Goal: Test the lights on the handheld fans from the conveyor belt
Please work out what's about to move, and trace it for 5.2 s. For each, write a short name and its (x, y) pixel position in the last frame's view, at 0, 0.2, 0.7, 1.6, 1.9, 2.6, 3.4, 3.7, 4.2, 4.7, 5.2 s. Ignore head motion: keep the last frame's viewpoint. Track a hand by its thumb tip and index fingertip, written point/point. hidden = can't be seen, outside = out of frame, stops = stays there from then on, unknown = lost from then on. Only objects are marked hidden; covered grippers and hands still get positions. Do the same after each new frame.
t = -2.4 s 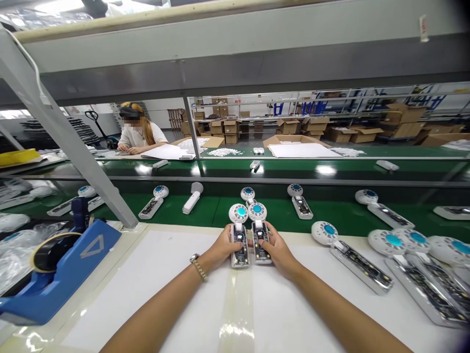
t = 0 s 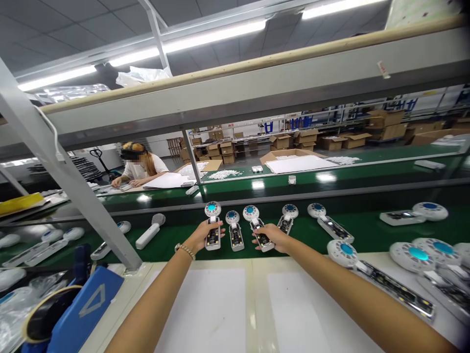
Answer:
white handheld fan: (213, 227) (241, 246) (255, 264) (255, 262) (256, 261) (256, 261) (256, 262) (256, 262) (255, 266) (232, 230) (232, 230)
white handheld fan: (258, 228) (272, 248) (279, 259) (278, 257) (278, 256) (278, 257) (277, 257) (277, 257) (280, 267) (251, 228) (251, 228)
white handheld fan: (330, 224) (330, 224) (330, 224) (330, 224) (330, 224) (330, 224) (330, 224) (330, 224) (330, 224) (225, 225) (220, 272)
white handheld fan: (415, 215) (415, 215) (415, 215) (415, 215) (415, 215) (415, 215) (415, 215) (415, 215) (415, 215) (288, 220) (297, 266)
left hand: (225, 224)/(221, 223) (247, 246)/(244, 239) (261, 268)/(256, 254) (262, 266)/(256, 252) (262, 267)/(255, 252) (262, 269)/(256, 252) (264, 271)/(257, 252) (264, 271)/(256, 252) (255, 235)/(260, 244) (226, 229)/(214, 220) (222, 255)/(216, 250)
right hand: (253, 228)/(255, 230) (270, 246)/(267, 240) (277, 257)/(275, 243) (275, 258)/(276, 244) (277, 260)/(274, 244) (278, 263)/(274, 244) (278, 263)/(274, 243) (278, 263)/(274, 244) (272, 238)/(264, 249) (280, 230)/(276, 217) (294, 260)/(283, 265)

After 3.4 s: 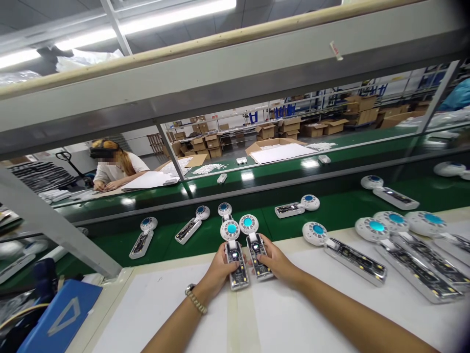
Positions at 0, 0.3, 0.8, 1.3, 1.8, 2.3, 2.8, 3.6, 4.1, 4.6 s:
white handheld fan: (235, 255) (235, 255) (234, 259) (212, 226) stops
white handheld fan: (256, 247) (256, 246) (260, 256) (233, 222) stops
white handheld fan: (225, 212) (225, 212) (225, 212) (198, 225) (182, 261) (199, 322) (219, 286) (226, 273) (228, 272) (229, 270)
white handheld fan: (297, 207) (297, 207) (297, 207) (265, 211) (269, 254) (280, 279) (264, 275) (263, 257) stops
left hand: (242, 262)/(237, 245) (242, 262)/(237, 245) (234, 228)/(240, 236) (209, 225)/(196, 217) (202, 253)/(197, 248) (218, 290)/(211, 276) (226, 252)/(224, 256) (236, 270)/(231, 255) stops
right hand: (255, 253)/(253, 234) (255, 253)/(253, 234) (250, 229)/(244, 241) (261, 220)/(257, 209) (271, 248)/(262, 253) (272, 264)/(280, 250) (257, 258)/(256, 257) (264, 253)/(260, 251) stops

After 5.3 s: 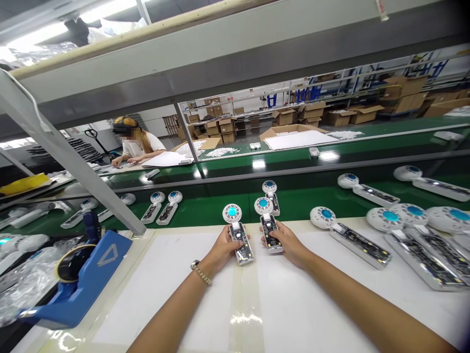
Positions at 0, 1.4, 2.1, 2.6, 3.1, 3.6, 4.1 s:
white handheld fan: (239, 234) (235, 248) (183, 200) stops
white handheld fan: (269, 226) (275, 232) (254, 198) stops
white handheld fan: (272, 196) (272, 196) (225, 202) (232, 211) (244, 233) stops
white handheld fan: (367, 190) (367, 190) (309, 192) (280, 196) (275, 229) stops
left hand: (245, 243)/(240, 227) (234, 216)/(246, 230) (231, 206)/(222, 199) (241, 213)/(235, 210) (250, 237)/(243, 224) stops
right hand: (268, 232)/(266, 225) (274, 213)/(266, 228) (304, 196)/(310, 192) (276, 200)/(277, 195) (272, 228)/(271, 219) stops

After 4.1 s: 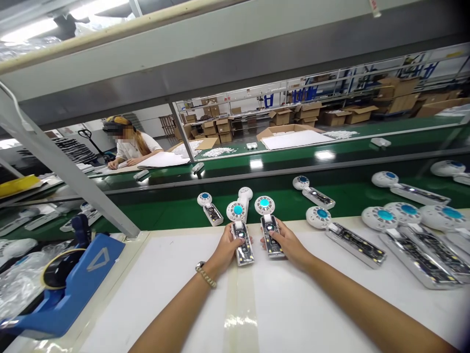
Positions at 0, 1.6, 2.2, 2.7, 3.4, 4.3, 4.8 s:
white handheld fan: (240, 233) (244, 234) (224, 195) (139, 202) stops
white handheld fan: (269, 227) (272, 230) (288, 176) (220, 197) stops
white handheld fan: (314, 192) (314, 192) (314, 192) (253, 193) (245, 231) stops
white handheld fan: (410, 188) (410, 188) (410, 188) (328, 191) (277, 229) (272, 228) (272, 228)
left hand: (246, 239)/(241, 225) (249, 242)/(243, 226) (229, 187)/(223, 189) (261, 198)/(253, 195) (249, 234)/(244, 222) (250, 236)/(244, 222) (252, 240)/(245, 223)
right hand: (268, 229)/(267, 219) (268, 237)/(266, 221) (282, 180)/(283, 182) (322, 202)/(329, 198) (273, 228)/(272, 217) (271, 229)/(273, 217) (270, 232)/(271, 217)

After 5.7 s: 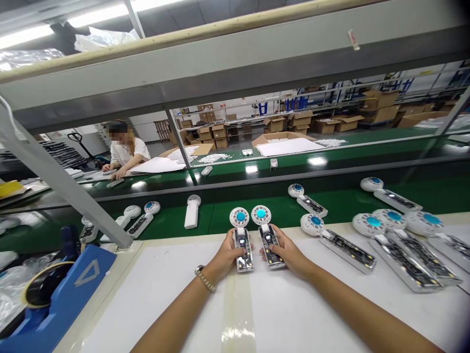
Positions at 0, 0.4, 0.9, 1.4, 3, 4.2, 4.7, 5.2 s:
white handheld fan: (242, 239) (241, 240) (235, 256) (224, 212) (170, 218) hidden hidden hidden
white handheld fan: (268, 237) (268, 237) (272, 256) (235, 207) (235, 207) hidden hidden hidden
white handheld fan: (307, 200) (307, 200) (307, 200) (307, 200) (223, 250) hidden hidden hidden
white handheld fan: (389, 195) (389, 195) (389, 195) (389, 195) (263, 214) hidden hidden hidden
white handheld fan: (394, 251) (394, 251) (394, 251) (394, 251) (394, 251) (394, 251) (394, 251) (384, 243)
left hand: (249, 250)/(242, 231) (249, 250)/(242, 231) (233, 223)/(247, 237) (233, 195)/(227, 190) (236, 228)/(236, 227) unknown
right hand: (268, 243)/(269, 224) (267, 243)/(269, 224) (267, 222)/(258, 244) (303, 183)/(305, 180) (248, 218)/(246, 221) unknown

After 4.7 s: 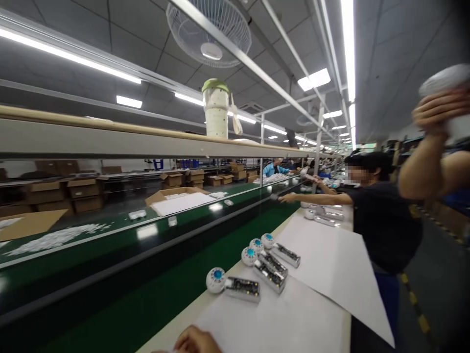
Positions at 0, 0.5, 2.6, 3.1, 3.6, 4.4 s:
white handheld fan: (233, 285) (233, 285) (198, 344) outside outside (125, 318)
white handheld fan: (262, 269) (260, 273) hidden hidden outside (164, 289)

